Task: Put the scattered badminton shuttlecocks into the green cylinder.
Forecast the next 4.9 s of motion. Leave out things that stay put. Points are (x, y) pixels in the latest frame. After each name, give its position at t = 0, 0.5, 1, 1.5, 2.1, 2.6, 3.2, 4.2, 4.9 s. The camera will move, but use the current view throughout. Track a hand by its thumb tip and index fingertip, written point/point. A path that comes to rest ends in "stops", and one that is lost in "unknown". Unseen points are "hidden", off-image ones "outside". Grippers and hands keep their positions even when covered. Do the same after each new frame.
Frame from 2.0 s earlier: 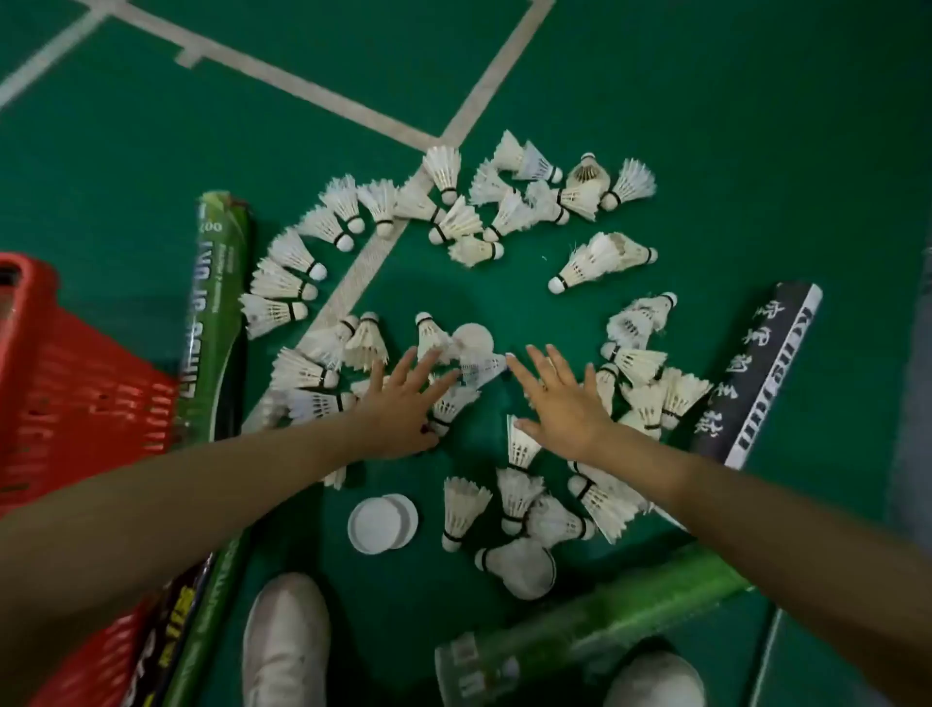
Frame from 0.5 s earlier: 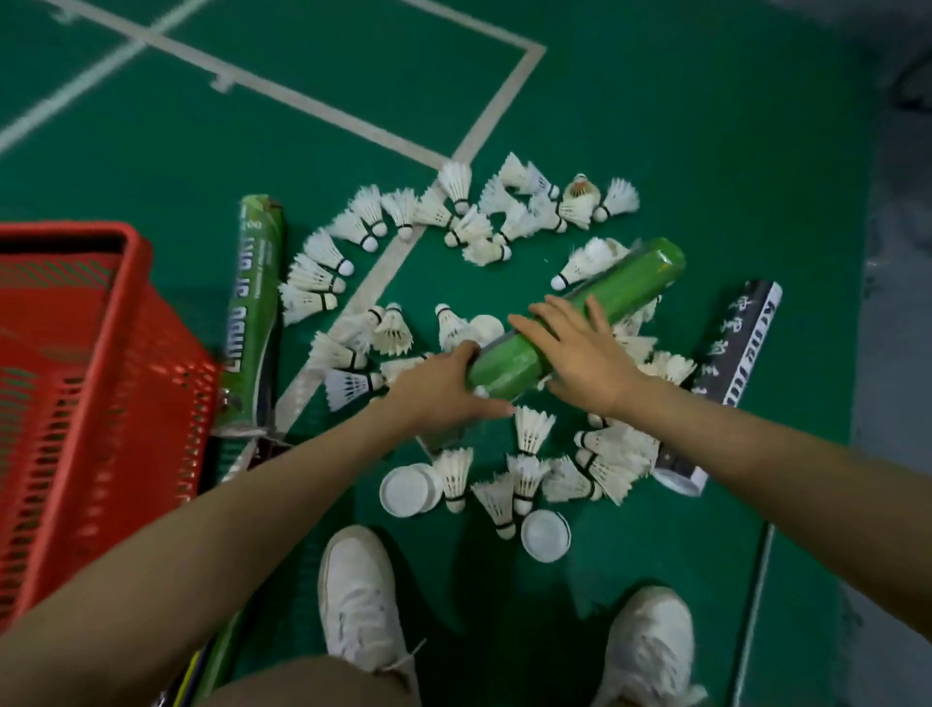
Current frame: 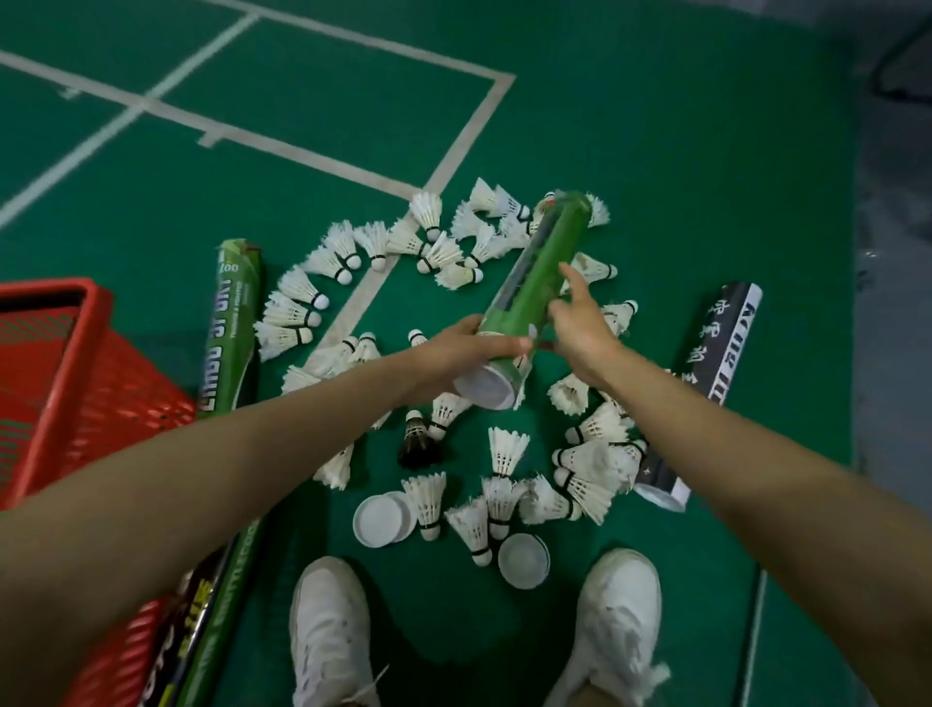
green shuttlecock tube: (527, 299) (529, 320) (529, 443) (595, 533) (588, 513) (576, 514) (566, 494) (570, 497) (598, 498)
white feather shuttlecock: (447, 413) (447, 413) (447, 413) (447, 413) (447, 399) (486, 397) (490, 386) hidden hidden
white feather shuttlecock: (418, 340) (418, 340) (418, 340) (418, 340) (418, 340) (418, 340) (429, 350) (484, 379) hidden
left hand: (535, 347)/(514, 334) (507, 295)/(475, 297) (478, 348)/(494, 364) (522, 418)/(500, 413) (446, 386)/(438, 389) (476, 406)/(475, 416) (426, 376)/(428, 339) (473, 379)/(468, 379) (485, 384)/(493, 376)
right hand: (547, 308)/(542, 272) (512, 350)/(534, 295) (482, 423)/(496, 390) (505, 466)/(517, 418) (506, 455)/(526, 408) (492, 466)/(512, 405) (496, 453)/(516, 396) (500, 455)/(519, 391) (528, 431)/(554, 382)

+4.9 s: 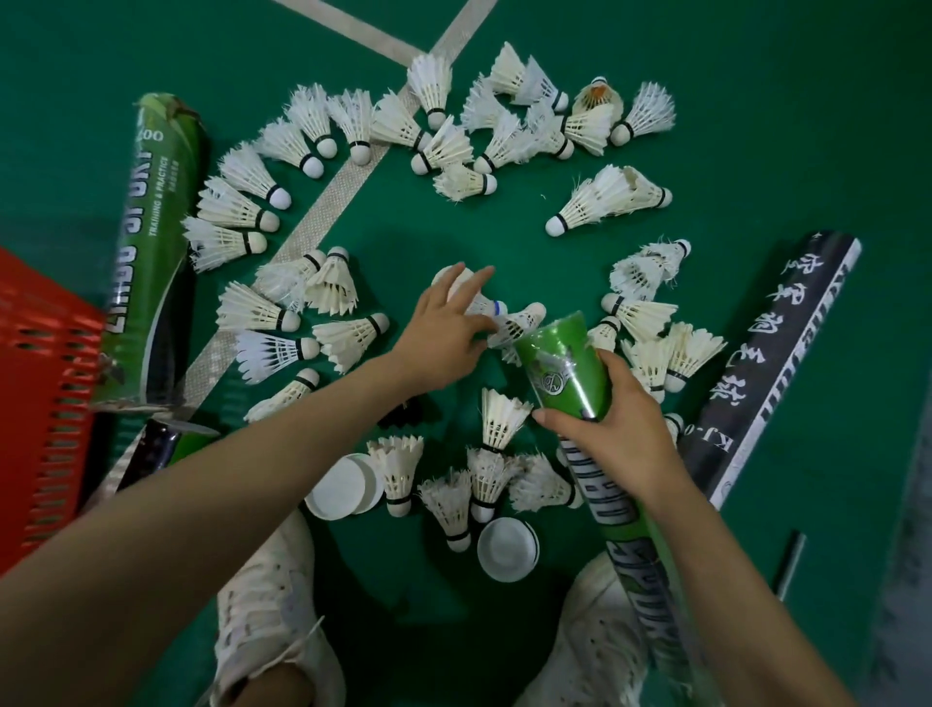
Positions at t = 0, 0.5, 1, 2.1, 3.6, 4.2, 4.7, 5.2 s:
green shuttlecock tube: (619, 518) (614, 517) (590, 524) (590, 518) (557, 493) (556, 493) (555, 489) (559, 497)
black shuttlecock: (403, 413) (403, 413) hidden (406, 341) hidden hidden hidden hidden
white feather shuttlecock: (515, 327) (479, 288) (484, 337) hidden hidden hidden hidden hidden
white feather shuttlecock: (351, 340) (351, 340) (351, 340) (351, 340) (398, 318) hidden hidden hidden
white feather shuttlecock: (332, 281) (332, 281) (332, 281) (332, 281) (332, 281) (332, 281) (341, 277) (400, 316)
left hand: (482, 335)/(493, 325) (480, 284)/(477, 286) (479, 302)/(488, 318) (426, 362)/(400, 343) (400, 341)/(372, 293) (443, 316)/(476, 314) (334, 325)/(331, 280) (407, 298)/(396, 303)
right hand: (534, 411)/(576, 346) (530, 415)/(568, 349) (493, 444)/(527, 359) (490, 430)/(521, 360) (455, 414)/(487, 343) (446, 411)/(477, 342) (448, 398)/(483, 331) (452, 416)/(490, 339)

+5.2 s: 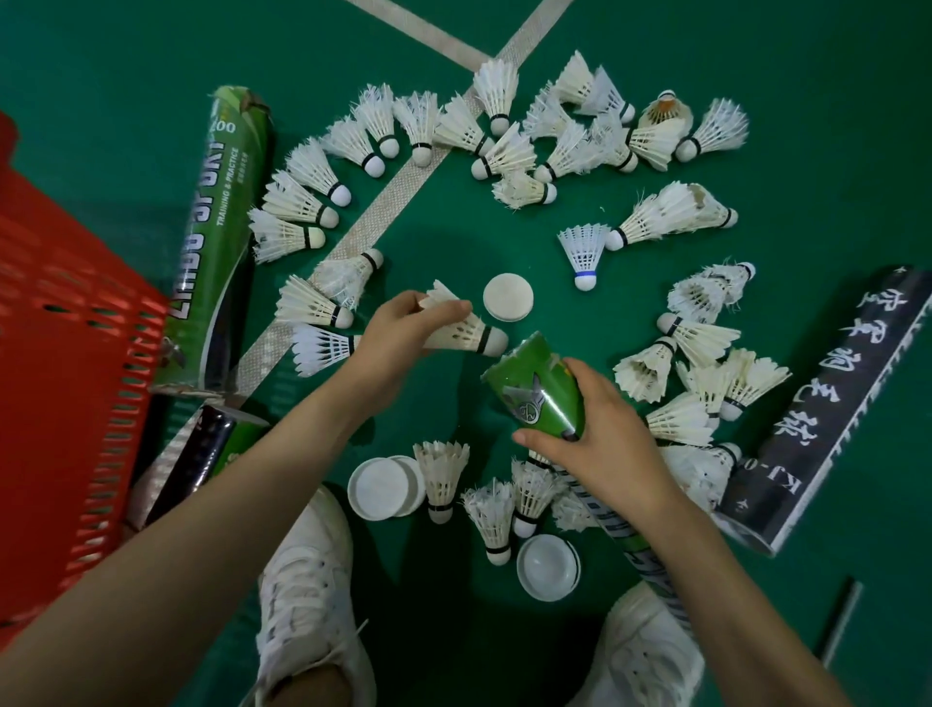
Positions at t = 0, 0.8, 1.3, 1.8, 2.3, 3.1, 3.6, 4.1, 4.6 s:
green shuttlecock tube: (619, 525) (648, 548) (652, 567) (668, 572) (700, 571) (638, 553) (594, 536) (598, 528) (603, 537)
white feather shuttlecock: (440, 478) (440, 478) (463, 371) (565, 376) hidden hidden hidden hidden hidden
white feather shuttlecock: (539, 456) (539, 456) (539, 456) (539, 456) (563, 439) (537, 365) hidden hidden hidden
white feather shuttlecock: (334, 407) (334, 407) (334, 407) (334, 407) (334, 407) (334, 407) (334, 407) (400, 362) (457, 368)
left hand: (475, 307)/(458, 310) (483, 381)/(470, 357) (466, 378)/(447, 379) (555, 373)/(567, 330) (561, 441)/(563, 402) (515, 357)/(525, 335) (425, 368)/(408, 341) (413, 365)/(386, 351) (454, 311)/(474, 301)
right hand: (511, 430)/(552, 354) (539, 442)/(579, 367) (540, 462)/(581, 386) (561, 462)/(609, 382) (603, 428)/(656, 373) (528, 456)/(573, 372) (476, 434)/(522, 349) (487, 436)/(531, 355) (488, 452)/(529, 357)

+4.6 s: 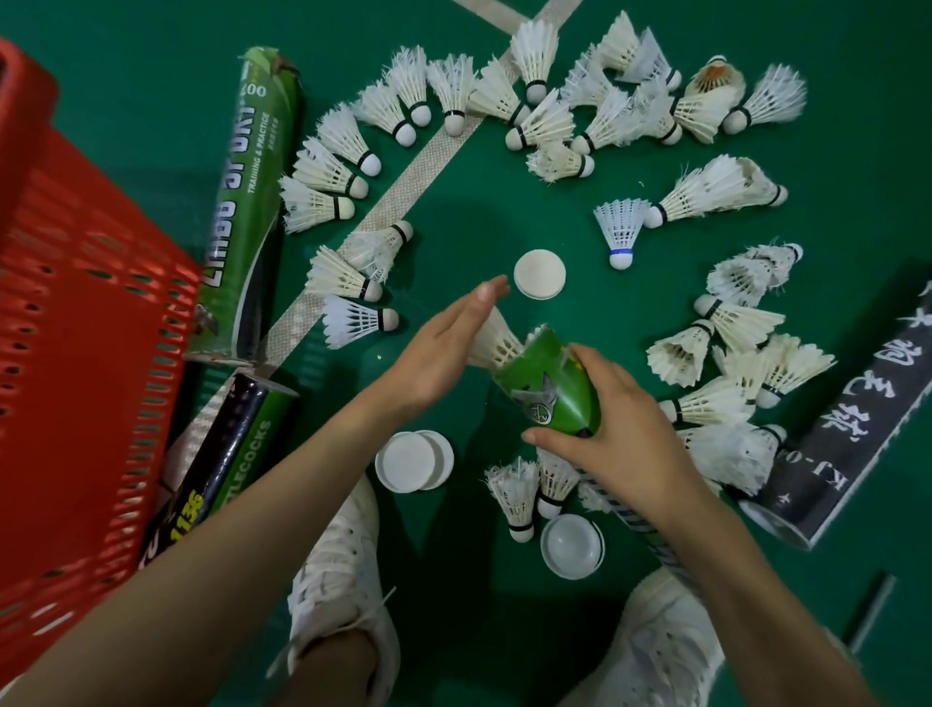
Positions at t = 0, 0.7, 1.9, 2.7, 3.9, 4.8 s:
green shuttlecock tube: (638, 518) (637, 509) (644, 503) (648, 494) (653, 495) (720, 548)
bluish-white shuttlecock with black band: (357, 321) (358, 318) (515, 333) hidden hidden hidden
white feather shuttlecock: (341, 277) (341, 277) (341, 277) (503, 303) hidden hidden
white feather shuttlecock: (377, 249) (377, 249) (377, 249) (377, 249) (370, 228) (620, 327)
left hand: (493, 284)/(510, 275) (372, 332)/(325, 322) (449, 309)/(443, 283) (487, 307)/(484, 315) (401, 259)/(381, 246) (596, 341)/(605, 340)
right hand: (521, 429)/(565, 335) (519, 406)/(567, 323) (519, 406)/(566, 326) (531, 409)/(578, 327) (533, 399)/(578, 317) (604, 434)/(662, 337)

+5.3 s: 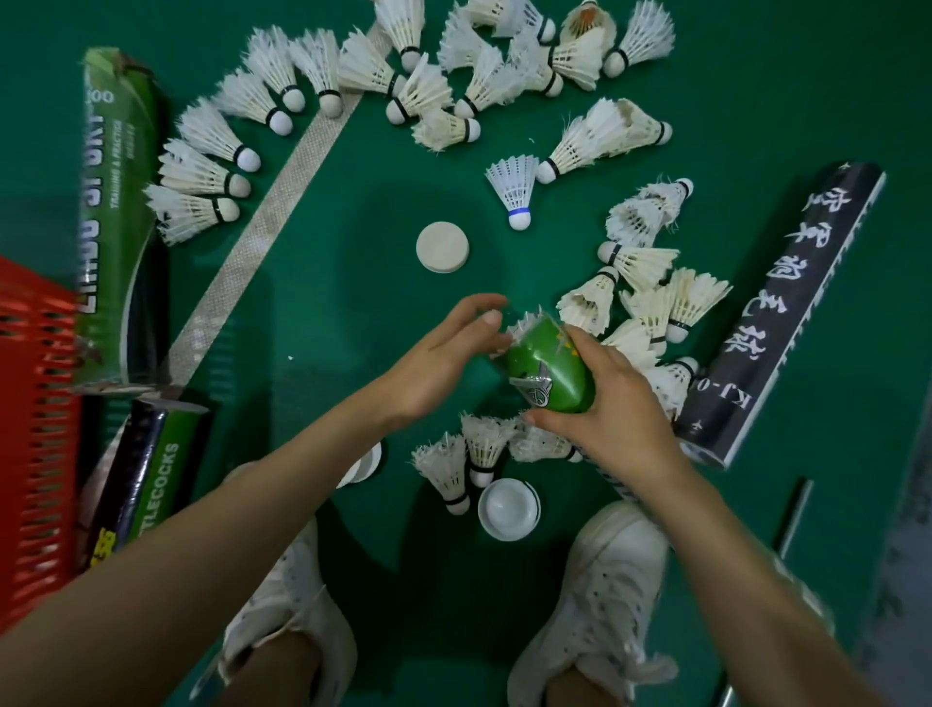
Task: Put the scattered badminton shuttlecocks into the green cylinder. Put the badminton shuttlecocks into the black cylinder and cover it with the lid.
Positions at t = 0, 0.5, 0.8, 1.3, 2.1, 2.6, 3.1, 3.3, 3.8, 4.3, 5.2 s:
green shuttlecock tube: (626, 493) (616, 490) (639, 488) (645, 482) (616, 491) (622, 478) (622, 485) (633, 500) (634, 513) (607, 475) (470, 349)
white feather shuttlecock: (526, 324) (498, 342) hidden hidden hidden hidden hidden hidden hidden hidden hidden
white feather shuttlecock: (443, 471) (441, 448) (412, 327) (467, 348) (500, 321) hidden hidden hidden hidden hidden hidden
white feather shuttlecock: (485, 446) (485, 446) (485, 446) (485, 446) (455, 369) (443, 307) (500, 317) (524, 312) (518, 306) (392, 328) (354, 333)
left hand: (505, 317)/(518, 308) (449, 465)/(434, 433) (397, 327)/(408, 333) (468, 362)/(470, 386) (452, 365)/(445, 367) (425, 307)/(434, 319) (486, 326)/(490, 354) (513, 314)/(519, 339) (528, 314)/(523, 335) (384, 311)/(374, 322) (461, 263)/(458, 251)
right hand: (522, 413)/(560, 317) (513, 417)/(553, 326) (500, 430)/(531, 338) (484, 434)/(519, 334) (514, 403)/(558, 314) (500, 419)/(539, 323) (512, 410)/(559, 316) (529, 408)/(578, 318) (525, 412)/(568, 322) (511, 407)/(547, 311) (402, 175)/(429, 174)

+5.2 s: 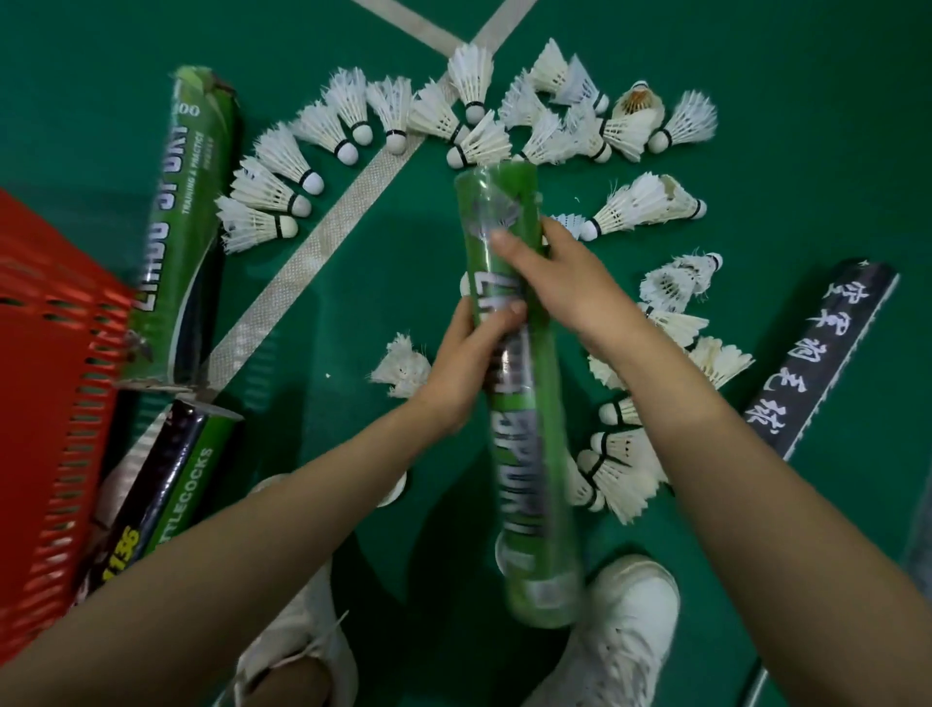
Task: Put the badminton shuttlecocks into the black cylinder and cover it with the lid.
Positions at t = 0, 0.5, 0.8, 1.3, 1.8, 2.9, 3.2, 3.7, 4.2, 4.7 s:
green shuttlecock tube: (521, 394) (369, 450) (350, 472) (372, 468) (413, 451) (347, 454) (263, 478) (222, 497) (253, 468) hidden
black and green shuttlecock tube: (160, 496) (160, 496) (160, 496) (160, 496) (160, 496) (160, 496) (160, 496) (141, 498) (86, 417) (168, 414)
white plastic tube lid: (501, 554) (501, 554) (523, 553) (574, 407) (582, 356) hidden hidden hidden hidden hidden
left hand: (526, 314)/(517, 300) (458, 374)/(437, 357) (466, 456)/(450, 392) (455, 435)/(432, 374) (477, 454)/(464, 380) (414, 436)/(377, 369) (271, 361)/(288, 359) (224, 420)/(169, 376) (294, 285)/(242, 210) (326, 275)/(294, 230)
right hand: (487, 230)/(501, 229) (503, 491)/(508, 465) (538, 561)/(525, 532) (597, 373)/(591, 373) (574, 349)/(561, 321) (431, 345)/(442, 329) (346, 312)/(350, 296) (304, 312)/(299, 295) (334, 326)/(326, 316) (387, 327)/(369, 320)

